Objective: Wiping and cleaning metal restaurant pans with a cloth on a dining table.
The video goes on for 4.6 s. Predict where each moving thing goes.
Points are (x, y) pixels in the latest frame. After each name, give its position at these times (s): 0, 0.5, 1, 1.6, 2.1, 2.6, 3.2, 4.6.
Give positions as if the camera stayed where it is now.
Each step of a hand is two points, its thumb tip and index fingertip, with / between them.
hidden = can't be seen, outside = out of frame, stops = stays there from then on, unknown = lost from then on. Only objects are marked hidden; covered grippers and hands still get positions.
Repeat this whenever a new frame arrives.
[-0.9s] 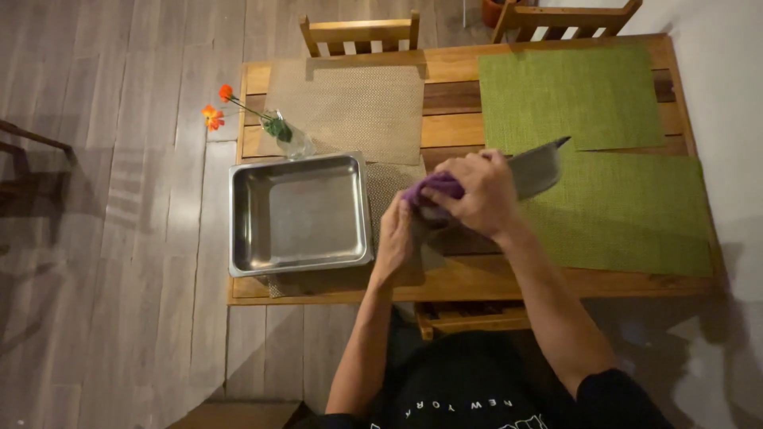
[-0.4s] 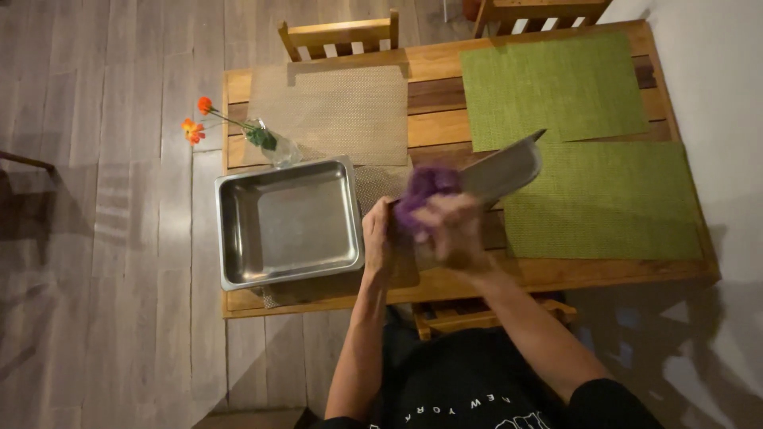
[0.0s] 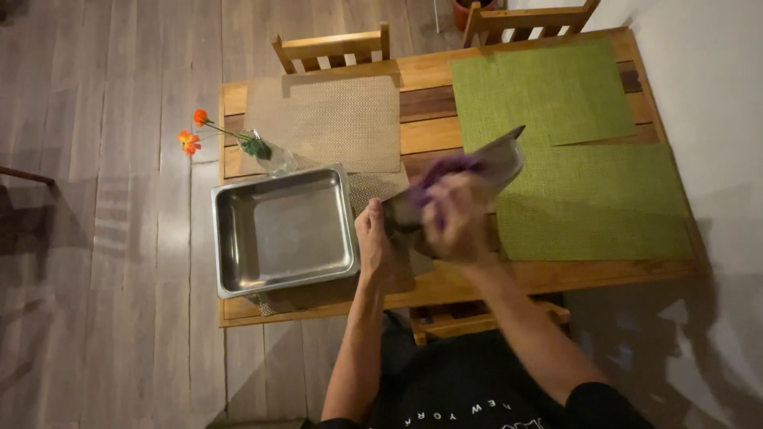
stainless steel pan: (453, 194) (421, 195) (381, 220) (410, 223) (468, 219) (494, 213) (412, 209) (302, 224)
purple cloth: (444, 181) (497, 149) (411, 177) (468, 191) (544, 201) (604, 208) (541, 161) (260, 263)
left hand: (373, 201)/(385, 223) (335, 219)/(354, 227) (325, 243)/(334, 236) (348, 232)/(342, 256) (388, 226)/(387, 234) (410, 262)/(399, 218) (367, 285)/(343, 237) (247, 298)/(234, 255)
right hand: (431, 203)/(433, 195) (514, 147)/(507, 141) (397, 180)/(400, 153) (472, 187)/(461, 168) (553, 179)/(535, 175) (637, 175)/(610, 194) (489, 188)/(490, 182) (268, 281)/(254, 264)

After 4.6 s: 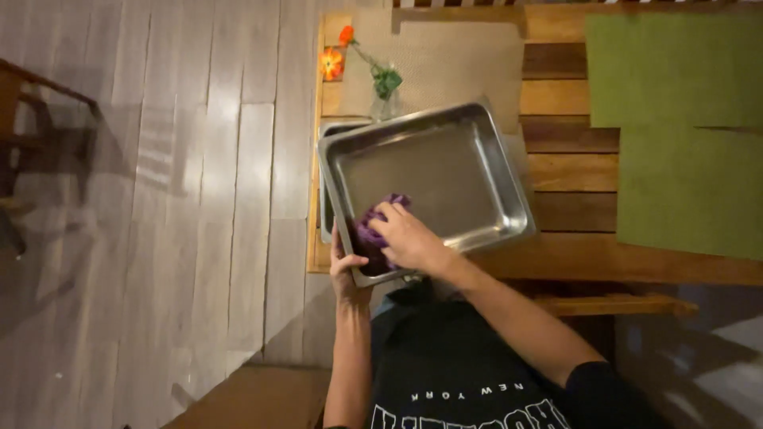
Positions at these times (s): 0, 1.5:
stainless steel pan: (426, 188) (409, 179)
purple cloth: (378, 226) (503, 224)
left hand: (362, 263)/(343, 214) (402, 216)/(389, 191)
right hand: (385, 248)/(372, 228) (514, 232)/(511, 225)

